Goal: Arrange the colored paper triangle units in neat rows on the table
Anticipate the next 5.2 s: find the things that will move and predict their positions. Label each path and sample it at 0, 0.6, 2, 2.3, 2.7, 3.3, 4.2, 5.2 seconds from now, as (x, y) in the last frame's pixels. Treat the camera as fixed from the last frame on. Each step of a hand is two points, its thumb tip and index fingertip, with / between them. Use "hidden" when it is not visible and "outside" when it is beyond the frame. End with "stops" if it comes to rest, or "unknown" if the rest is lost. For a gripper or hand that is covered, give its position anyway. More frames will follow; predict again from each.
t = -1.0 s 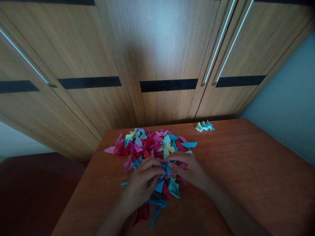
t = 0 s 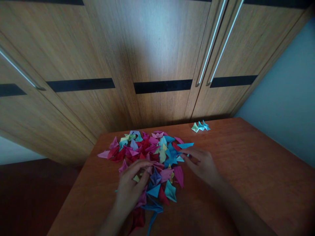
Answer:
blue folded paper unit: (172, 153) (215, 124) (211, 125) stops
light teal folded paper unit: hidden hidden (126, 193) (123, 186) (154, 154) (172, 151) (221, 123) (215, 124)
left hand: (149, 169)/(153, 166) (152, 170)/(156, 169) (119, 193)/(124, 185) (114, 191)/(116, 189) (145, 156)/(146, 155) (164, 151)/(167, 149) (134, 173)/(135, 170) (136, 176)/(137, 172)
right hand: (184, 155)/(179, 153) (220, 128)/(221, 127) (191, 143)/(187, 144) (191, 143)/(187, 145) (183, 146)/(179, 147) (181, 152)/(176, 151) (227, 126)/(227, 125) (218, 127)/(219, 124)

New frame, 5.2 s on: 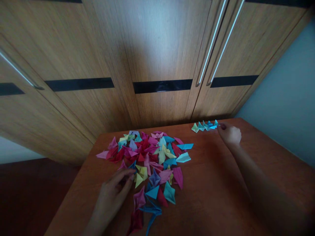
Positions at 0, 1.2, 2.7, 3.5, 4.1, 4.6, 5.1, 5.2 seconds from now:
dark red folded paper unit: (137, 220) (140, 194) (195, 133) (222, 124) stops
left hand: (134, 177)/(136, 173) (133, 197)/(137, 187) (149, 166)/(152, 163) (147, 166)/(150, 164) (139, 193)/(143, 175) (138, 186)/(144, 180) (116, 161)/(112, 151) (117, 161)/(117, 155)
right hand: (218, 127)/(219, 125) (176, 178)/(171, 178) (204, 137)/(201, 136) (226, 126)/(227, 126) (205, 130)/(203, 128) (190, 140)/(188, 138) (188, 142)/(185, 141) (188, 142)/(184, 142)

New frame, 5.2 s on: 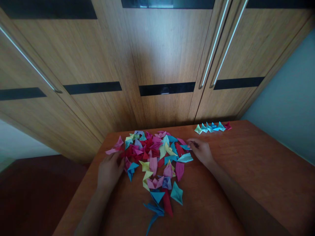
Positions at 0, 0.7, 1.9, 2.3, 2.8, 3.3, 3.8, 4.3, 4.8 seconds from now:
red folded paper unit: (122, 154) (156, 149) (166, 159) (165, 159) (167, 158) (165, 157) (165, 159) (207, 122) (233, 126)
left hand: (124, 158)/(124, 152) (153, 156)/(150, 149) (159, 164)/(161, 156) (160, 163)/(159, 158) (164, 164)/(162, 159) (160, 161)/(159, 157) (159, 161)/(159, 159) (152, 158)/(153, 155) (147, 157)/(147, 156)
right hand: (191, 143)/(187, 142) (183, 146)/(180, 146) (178, 162)/(172, 160) (172, 167)/(169, 161) (171, 167)/(168, 166) (173, 164)/(170, 153) (175, 162)/(171, 161) (217, 128)/(216, 126) (238, 127)/(242, 128)

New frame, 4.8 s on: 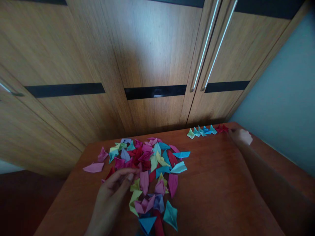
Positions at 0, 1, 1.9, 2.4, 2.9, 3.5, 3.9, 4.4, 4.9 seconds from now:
blue folded paper unit: (114, 198) (114, 198) (114, 198) (114, 198) (121, 198) (119, 196) (159, 188) stops
left hand: (133, 175)/(135, 172) (134, 175)/(134, 172) (128, 173)/(129, 170) (113, 200)/(115, 186) (123, 198)/(126, 184) (118, 190)/(122, 182) (154, 179)/(157, 172) (149, 179)/(152, 173) (147, 183)/(150, 179)
right hand: (228, 130)/(232, 131) (228, 134)/(231, 135) (232, 132)/(233, 131) (190, 152)/(186, 149) (177, 167)/(172, 166) (177, 168)/(173, 169) (169, 187)/(162, 175) (169, 185)/(164, 182) (172, 182)/(167, 177)

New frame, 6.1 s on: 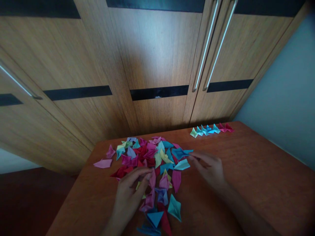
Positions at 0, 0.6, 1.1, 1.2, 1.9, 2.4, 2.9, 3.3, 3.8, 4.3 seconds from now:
blue folded paper unit: (180, 153) (236, 125) (235, 126) stops
blue folded paper unit: (166, 168) (166, 168) (166, 168) (166, 168) (166, 168) (166, 168) (166, 168) (163, 167) (160, 175) (159, 175)
left hand: (150, 175)/(153, 173) (150, 177)/(152, 174) (148, 176)/(151, 173) (148, 176)/(151, 173) (147, 176)/(150, 173) (151, 186)/(153, 169) (150, 184)/(159, 172) (153, 180)/(155, 162) (153, 177)/(156, 173) (150, 176)/(152, 175)
right hand: (193, 158)/(190, 156) (242, 127)/(244, 129) unknown

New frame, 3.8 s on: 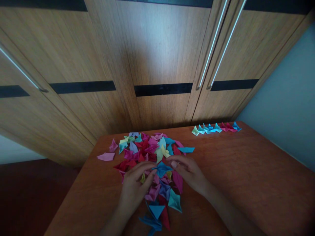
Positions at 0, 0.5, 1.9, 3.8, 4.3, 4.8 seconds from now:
blue folded paper unit: (162, 169) (161, 169) (163, 172) (239, 125) stops
left hand: (154, 171)/(158, 167) (152, 169)/(154, 168) (153, 174)/(157, 170) (150, 170)/(152, 165) stops
right hand: (172, 165)/(166, 163) (171, 168)/(168, 168) (174, 173)/(172, 173) (242, 128)/(243, 127) (240, 127)/(243, 124) (237, 127)/(240, 126)

